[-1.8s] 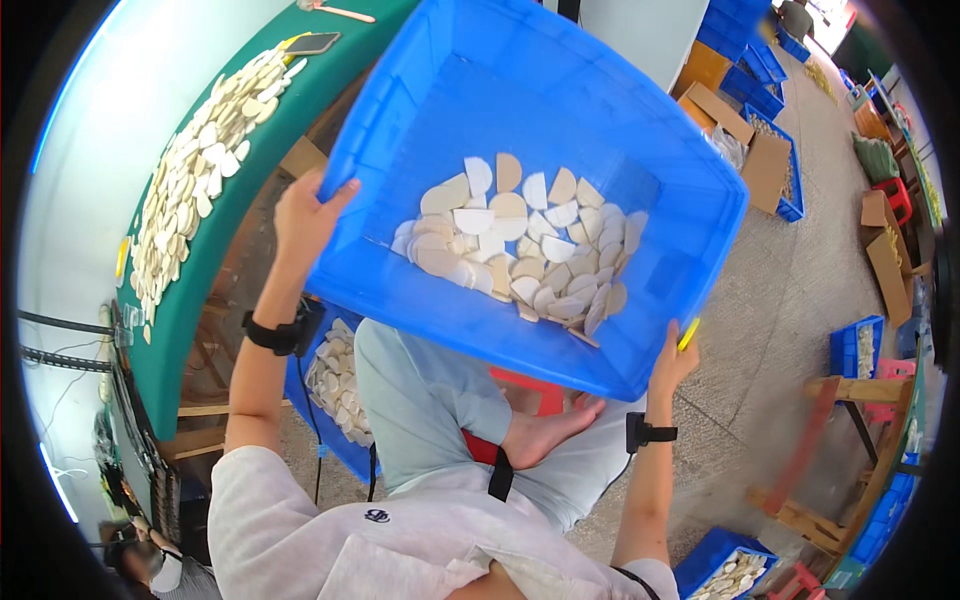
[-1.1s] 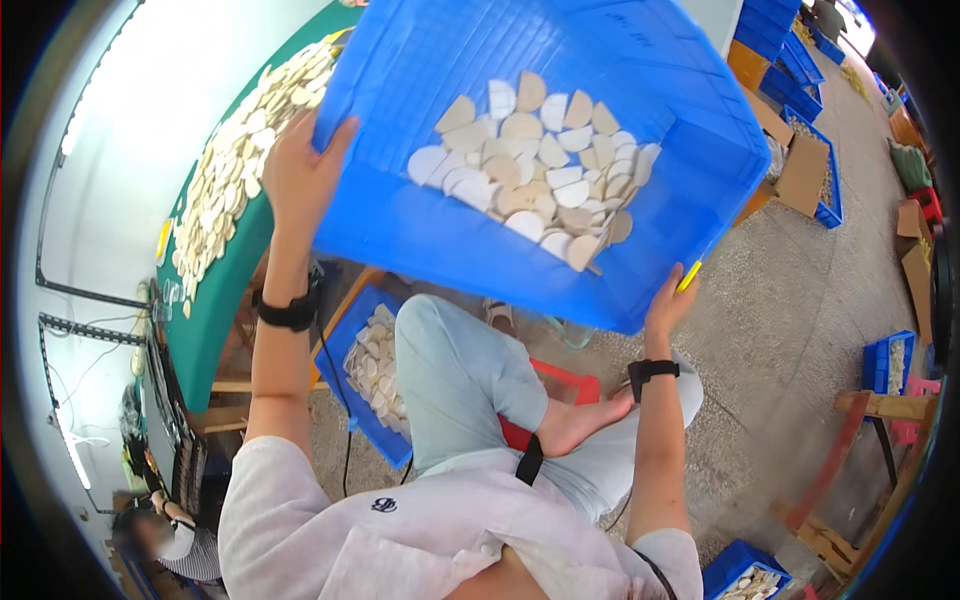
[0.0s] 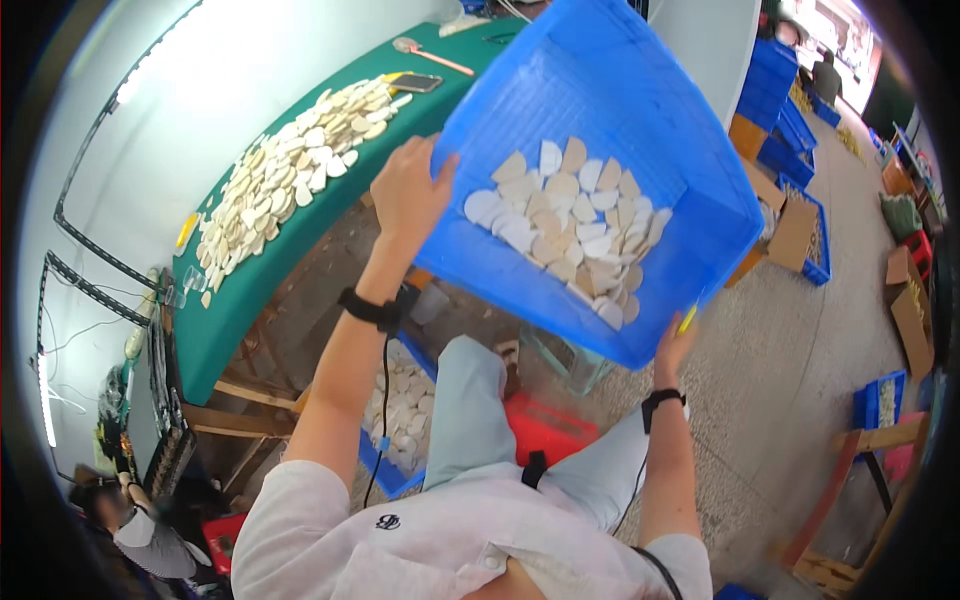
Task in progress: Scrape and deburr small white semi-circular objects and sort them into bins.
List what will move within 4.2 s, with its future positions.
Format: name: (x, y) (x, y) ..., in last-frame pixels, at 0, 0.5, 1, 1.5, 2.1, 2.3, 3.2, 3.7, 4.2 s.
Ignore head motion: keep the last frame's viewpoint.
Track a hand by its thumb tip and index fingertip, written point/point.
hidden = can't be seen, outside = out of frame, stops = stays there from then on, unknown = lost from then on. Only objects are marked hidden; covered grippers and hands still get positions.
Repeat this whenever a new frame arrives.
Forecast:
large blue plastic bin: (588, 187) (580, 192) (584, 268) (578, 267) (574, 277) (583, 275) (575, 280) stops
yellow utility knife: (687, 319) (698, 309) (727, 318) (719, 325) (682, 378) (699, 366) (735, 366) (710, 370) (659, 373)
white semicircular piece: hidden hidden hidden hidden hidden hidden hidden (604, 295) (630, 310)
left hand: (447, 152)/(431, 139) (433, 176)/(421, 166) (470, 245)/(462, 249) (535, 307)/(528, 297) (506, 325)/(497, 332) (527, 296)/(523, 300) (586, 304)/(590, 288) (604, 298)/(606, 289) (637, 333)/(651, 283)
right hand: (673, 308)/(681, 307) (688, 300)/(693, 300) (714, 319)/(723, 324) (705, 336)/(718, 340) (666, 379)/(680, 382) (678, 366)/(692, 372) (723, 367)/(718, 366) (692, 371)/(692, 365) (635, 347)/(647, 354)

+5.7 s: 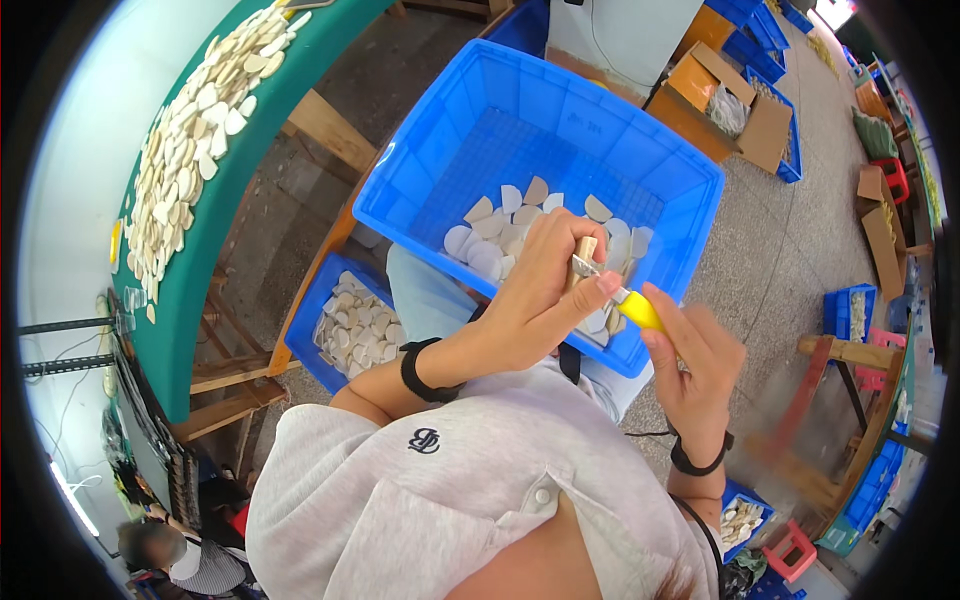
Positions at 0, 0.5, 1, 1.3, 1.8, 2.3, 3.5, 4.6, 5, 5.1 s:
yellow utility knife: (634, 306) (636, 294) (630, 304) (628, 302) (628, 292) (662, 281) (592, 331) (648, 282) (655, 296) (656, 295)
white semicircular piece: (582, 258) (570, 267) (575, 261) (571, 266) (563, 266) (552, 266) (531, 300) (518, 302) (506, 302) (506, 300)
left hand: (612, 282)/(600, 261) (608, 272)/(591, 261) (607, 275)/(590, 266) (603, 274)/(585, 271) (603, 271)/(576, 274) (542, 198)/(565, 263) (562, 306)/(552, 300) (526, 272)/(532, 308) (502, 241)/(510, 300) (496, 233)/(509, 296)
right hand: (644, 333)/(654, 291) (639, 322)/(653, 280) (636, 331)/(646, 287) (633, 330)/(645, 286) (639, 316)/(652, 276) (664, 306)/(676, 266) (598, 354)/(606, 314) (651, 303)/(662, 270) (661, 314)/(668, 283) (661, 314)/(668, 283)

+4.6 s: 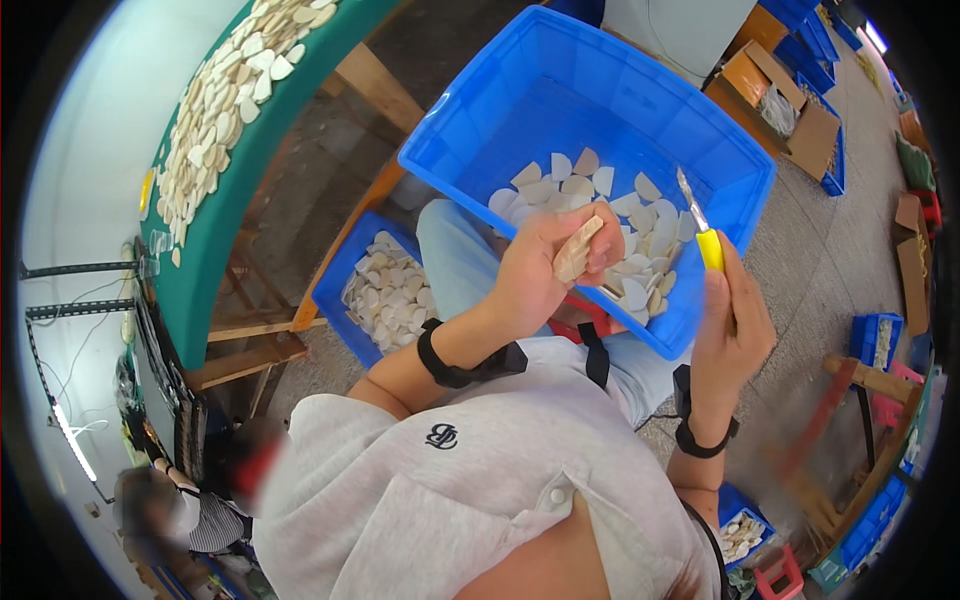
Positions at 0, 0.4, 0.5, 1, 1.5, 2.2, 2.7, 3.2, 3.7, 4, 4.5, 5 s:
yellow utility knife: (708, 247) (713, 266) (713, 265) (641, 269) (638, 260) (630, 262) (716, 257) (731, 262) (661, 274) (632, 279) stops
white semicircular piece: (576, 249) (562, 249) (562, 247) (589, 232) (582, 229) (574, 237) (563, 241) (552, 231) (569, 242) (578, 237) (564, 246) (573, 241)
left hand: (589, 215)/(589, 258) (564, 184)/(566, 247) (557, 175)/(566, 243) (618, 247)/(608, 228) (613, 226)/(598, 232) (605, 233)/(590, 242) (572, 201)/(577, 242) (535, 165)/(558, 226) (597, 239)/(587, 238) (605, 253)/(593, 234) (600, 246)/(583, 234) (606, 244)/(594, 235)
right hand: (710, 270)/(723, 237) (718, 285)/(726, 253) (718, 285)/(726, 254) (648, 295)/(659, 252) (642, 289)/(654, 243) (635, 291)/(648, 247) (716, 277)/(729, 245) (734, 280)/(741, 254) (665, 296)/(677, 256) (634, 306)/(649, 258) (625, 306)/(643, 257) (628, 302)/(645, 254)

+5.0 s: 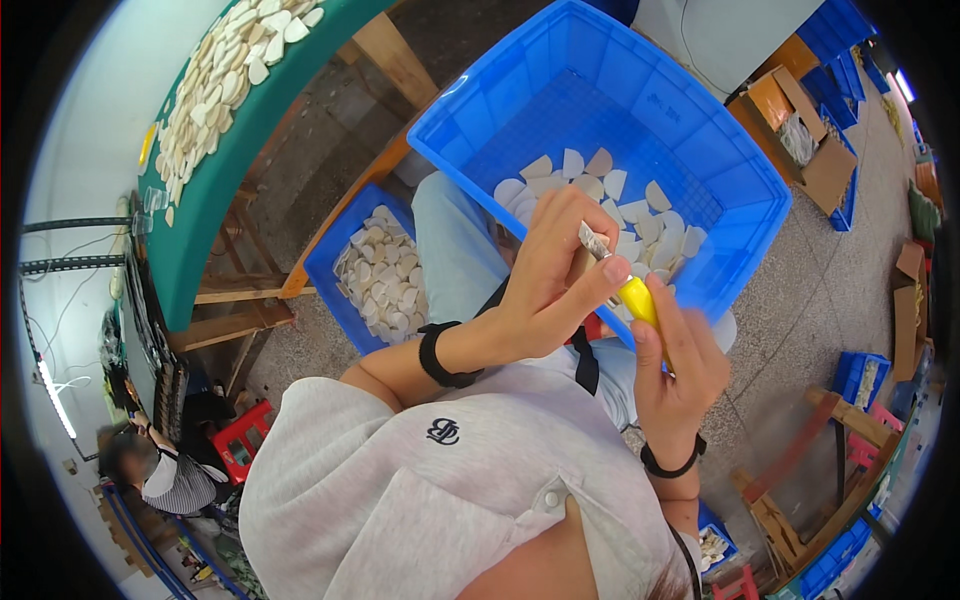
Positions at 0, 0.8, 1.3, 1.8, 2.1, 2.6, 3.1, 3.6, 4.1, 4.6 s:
yellow utility knife: (634, 295) (638, 290) (761, 314) (765, 313) (765, 304) (759, 298) (768, 306) (723, 303) (705, 299) (687, 303)
white semicircular piece: (585, 255) (578, 264) (561, 249) (558, 248) (554, 226) (303, 57) hidden hidden hidden hidden
left hand: (620, 265)/(607, 251) (621, 265)/(598, 258) (566, 189)/(564, 250) (542, 172)/(563, 242) (546, 186)/(612, 200) (279, 63)/(306, 47) (445, 73)/(445, 45) (712, 266)/(711, 248) (647, 157)/(640, 186) (359, 130)/(361, 126)
right hand: (631, 323)/(657, 279) (638, 319)/(663, 275) (755, 332)/(764, 307) (766, 329)/(773, 304) (766, 325)/(772, 299) (761, 315)/(769, 297) (765, 324)/(772, 304) (717, 325)/(741, 299) (697, 321)/(720, 293) (684, 317)/(699, 293)

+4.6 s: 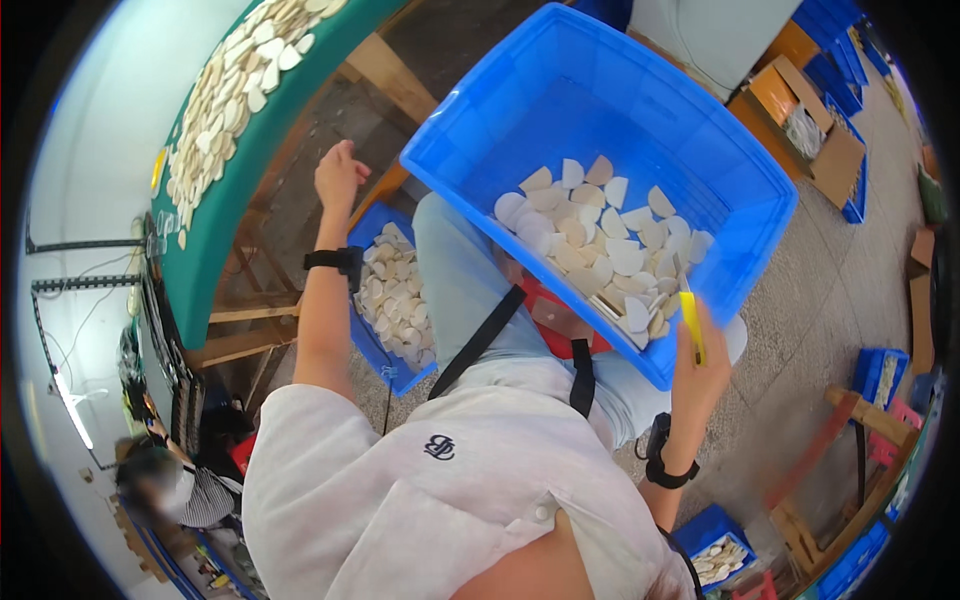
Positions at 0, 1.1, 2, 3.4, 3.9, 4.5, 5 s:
yellow utility knife: (689, 310) (667, 315) (702, 322) (642, 328) (637, 329) (632, 317) (663, 316)
white semicircular piece: hidden hidden (640, 320) (582, 282) (572, 287) (566, 284) (546, 269)
left hand: (355, 152)/(357, 147) (595, 262)/(596, 256) (637, 343)/(685, 291) (613, 292)/(607, 277) (610, 292)/(597, 284) (607, 286)/(585, 286) (551, 213)/(555, 269)
right hand: (686, 326)/(701, 299) (660, 327)/(683, 311) (661, 329)/(658, 329) (642, 359)/(665, 320) (637, 359)/(661, 321) (633, 347)/(657, 310) (659, 343)/(681, 308)

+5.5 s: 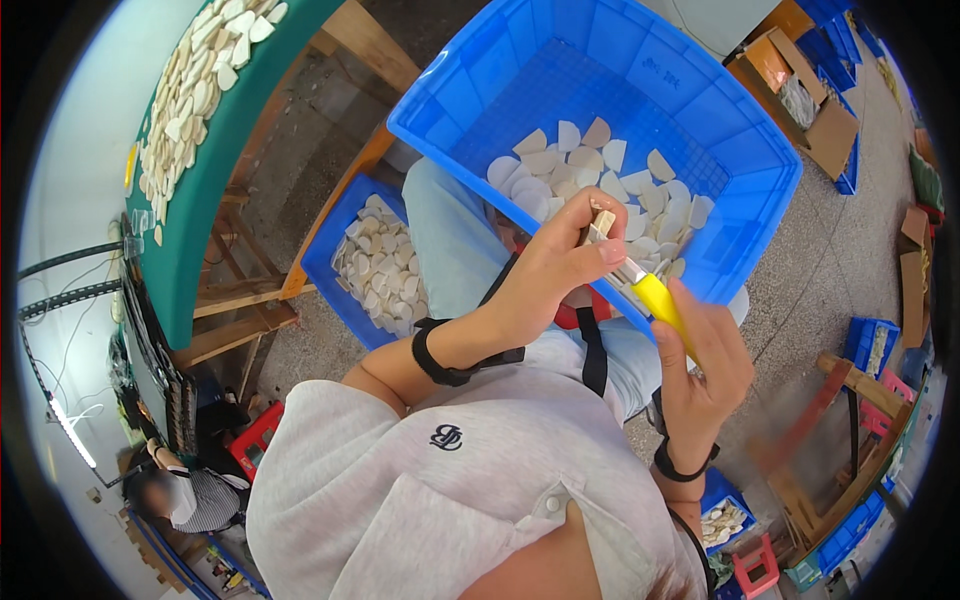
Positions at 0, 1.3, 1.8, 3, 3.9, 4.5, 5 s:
yellow utility knife: (651, 294) (704, 283) hidden (703, 263) (720, 305) (761, 311) (712, 257)
white semicircular piece: (597, 232) (585, 251) (575, 252) hidden hidden hidden hidden
white semicircular piece: hidden hidden hidden hidden hidden (737, 244) (648, 241)
left hand: (614, 237)/(617, 239) (605, 220)/(607, 258) (581, 191)/(583, 253) (364, 98)/(349, 72) (632, 211)/(629, 210) (704, 240)/(707, 227) (599, 261)/(606, 250)
right hand: (652, 325)/(679, 283) (692, 312)/(719, 275) unknown

